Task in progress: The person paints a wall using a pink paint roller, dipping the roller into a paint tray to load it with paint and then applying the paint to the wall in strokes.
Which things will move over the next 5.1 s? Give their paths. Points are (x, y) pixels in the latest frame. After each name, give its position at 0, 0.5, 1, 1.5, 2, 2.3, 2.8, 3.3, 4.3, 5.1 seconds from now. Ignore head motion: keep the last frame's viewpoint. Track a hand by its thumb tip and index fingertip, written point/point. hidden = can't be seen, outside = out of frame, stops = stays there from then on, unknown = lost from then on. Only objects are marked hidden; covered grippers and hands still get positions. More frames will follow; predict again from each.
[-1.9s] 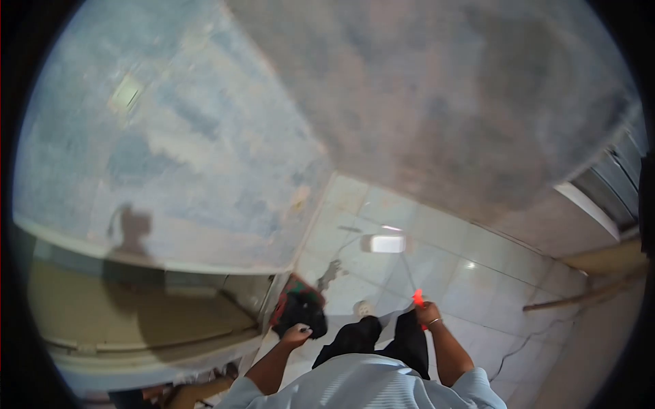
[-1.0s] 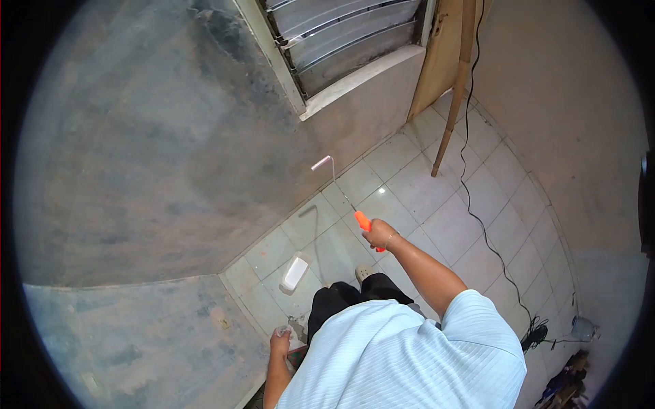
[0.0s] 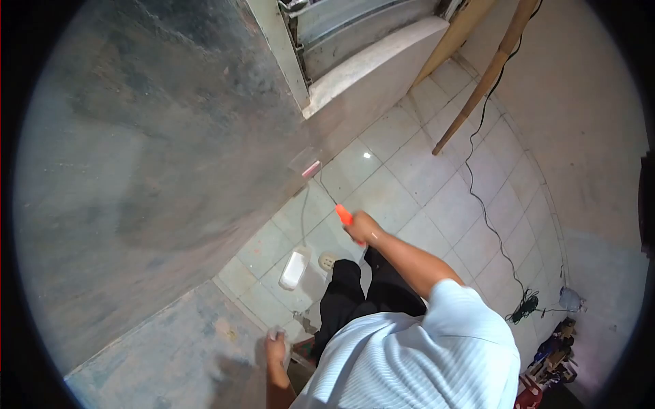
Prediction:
pink paint roller with orange handle: (332, 198) (321, 204) (310, 212) (302, 215) (297, 219) (296, 229) (296, 232) (301, 233) (302, 215) (321, 233)
left hand: (283, 332)/(280, 328) (291, 337)/(289, 333) (290, 347)/(288, 344) (288, 347)/(287, 344) (284, 345)/(283, 342) (285, 346)/(284, 343) (285, 347)/(284, 344) (288, 343)/(287, 340) (297, 339)/(296, 335) (334, 336)/(331, 335)
right hand: (350, 228)/(356, 232) (332, 229)/(338, 234) (319, 234)/(324, 237) (310, 236)/(315, 240) (302, 240)/(307, 243) (306, 253)/(311, 255) (308, 256)/(314, 260) (316, 260)/(323, 261) (309, 238)/(314, 237) (344, 259)/(346, 253)

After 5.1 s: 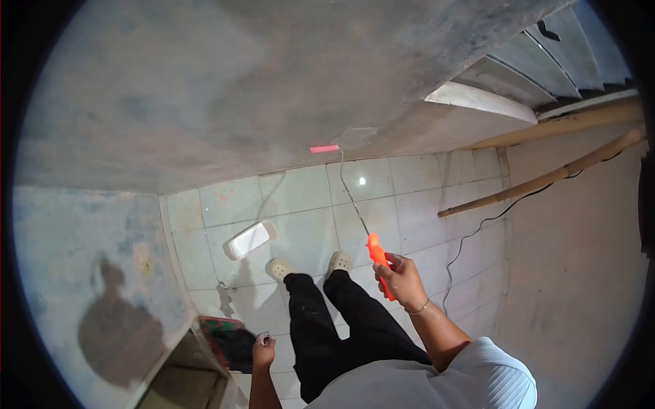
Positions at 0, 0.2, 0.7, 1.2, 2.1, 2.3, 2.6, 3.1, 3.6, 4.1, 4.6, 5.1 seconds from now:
pink paint roller with orange handle: (360, 218) (338, 207) (354, 240) (342, 217) (388, 228) (371, 215) (364, 211) (369, 210) (413, 229) (390, 216) (375, 200) (489, 257)
left hand: (273, 338)/(268, 334) (282, 336)/(277, 332) (277, 356)/(273, 353) (279, 349)/(276, 345) (303, 342)/(298, 339) (311, 331)/(307, 326) (303, 339)/(298, 335) (311, 335)/(305, 332) (304, 342)/(299, 336) (297, 347)/(292, 343) (302, 336)/(297, 331) (285, 337)/(280, 331)
right hand: (372, 261)/(372, 256) (344, 234)/(346, 236) (370, 287)/(371, 280) (357, 244)/(358, 243) (398, 272)/(399, 263) (376, 244)/(379, 238) (368, 239)/(371, 234) (373, 234)/(375, 230) (420, 272)/(422, 262) (395, 248)/(398, 241) (378, 220)/(379, 219) (502, 322)/(497, 300)

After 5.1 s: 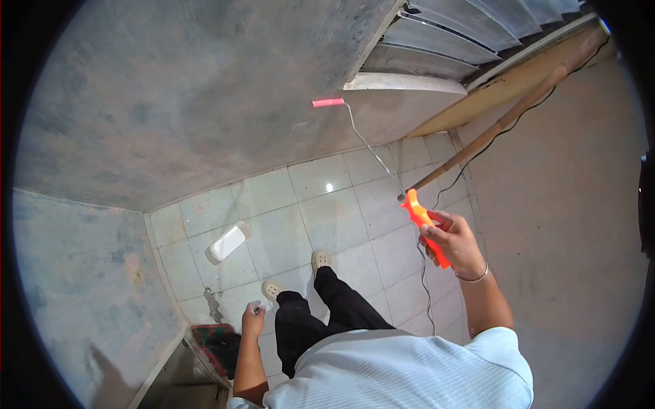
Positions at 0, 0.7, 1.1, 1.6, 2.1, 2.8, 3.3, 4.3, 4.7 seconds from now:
pink paint roller with orange handle: (390, 174) (387, 176) (315, 171) (359, 166) (307, 178) (283, 172) (305, 171) (329, 165) (383, 154)
left hand: (263, 309)/(259, 306) (247, 329)/(244, 326) (241, 332)/(237, 328) (248, 325)/(245, 323) (229, 346)/(228, 343) (238, 331)/(236, 328) (313, 184)/(320, 190) (328, 182)/(333, 188) (382, 181)/(383, 185)
right hand: (420, 224)/(417, 214) (424, 228)/(417, 220) (322, 182)/(326, 186) (409, 213)/(404, 209) (328, 195)/(332, 198) (286, 187)/(289, 191) (316, 193)/(318, 194) (331, 184)/(334, 190) (397, 190)/(389, 182)

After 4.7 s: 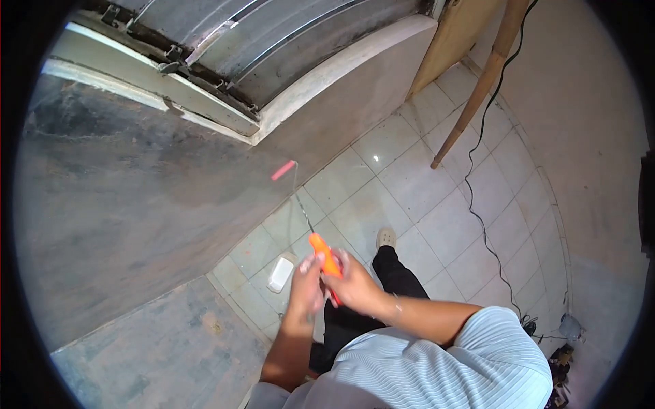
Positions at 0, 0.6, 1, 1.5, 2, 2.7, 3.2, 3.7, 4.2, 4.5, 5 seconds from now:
pink paint roller with orange handle: (308, 221) (304, 247) (319, 202) (327, 199) (331, 188) (325, 192) (313, 220) (308, 210) (265, 296) (299, 299) (327, 266)
left hand: (317, 254)/(327, 252) (325, 307)/(333, 287) (319, 215)/(327, 216) (332, 210)/(338, 211) (335, 197)/(341, 198) (331, 203)/(338, 204) (334, 258)/(341, 251) (320, 217)/(328, 219) (314, 340)/(319, 325) (348, 373)/(343, 354) (330, 338)/(326, 327)
right hand: (323, 275)/(323, 257) (338, 341)/(340, 297) (319, 227)/(321, 221) (335, 221)/(335, 217) (337, 205)/(337, 200) (334, 210)/(333, 204) (343, 282)/(342, 251) (321, 230)/(320, 219) (315, 375)/(315, 332) (351, 383)/(355, 350) (368, 323)/(379, 317)

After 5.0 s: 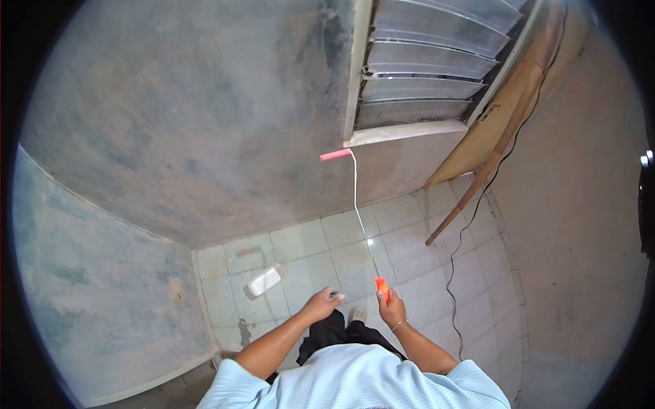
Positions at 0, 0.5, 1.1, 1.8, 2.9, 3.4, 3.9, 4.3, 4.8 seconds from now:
pink paint roller with orange handle: (365, 235) (370, 211) (149, 187) (243, 300) (273, 296) (272, 299) (264, 293) (258, 291) (254, 291)
left hand: (342, 298)/(336, 294) (266, 356)/(256, 352) (227, 311)/(223, 304) (240, 359)/(242, 359) (260, 373)/(261, 374) stops
right hand: (379, 292)/(385, 295) (386, 283)/(386, 285) (225, 291)/(231, 277) (274, 325)/(281, 319) (280, 314)/(284, 316) (280, 318)/(283, 319) (271, 306)/(273, 309) (265, 299)/(269, 303) (262, 296)/(266, 299)

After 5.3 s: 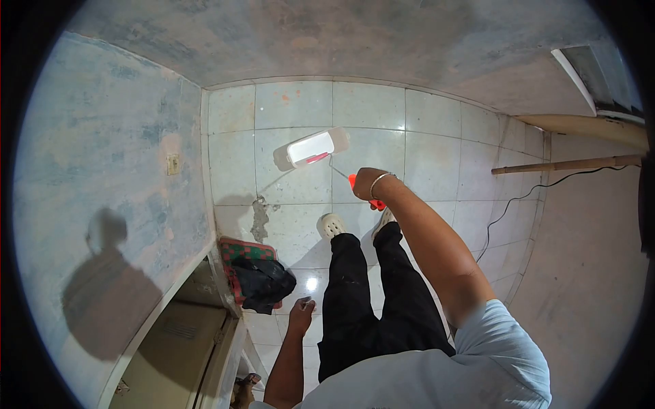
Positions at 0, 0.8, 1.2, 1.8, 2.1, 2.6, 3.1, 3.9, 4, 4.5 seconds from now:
pink paint roller with orange handle: (344, 175) (342, 174) (347, 177) (354, 178) (364, 179) (385, 181) (511, 158) (486, 94) (480, 102) (482, 91)
left hand: (312, 302)/(309, 299) (313, 303)/(310, 301) (316, 300)/(313, 298) (318, 301)/(315, 296) (318, 300)/(314, 296) (324, 288)/(321, 286) (410, 255)/(404, 251) (485, 179)/(481, 172) (482, 175)/(478, 167) (469, 151)/(464, 145)
right hand: (364, 190)/(368, 198) (355, 190)/(359, 197) (366, 198)/(369, 204) (371, 200)/(371, 207) (373, 209)/(372, 208) (408, 220)/(414, 225) (517, 225)/(519, 218) (482, 145)/(479, 144) (475, 144)/(471, 143) (476, 142)/(473, 141)

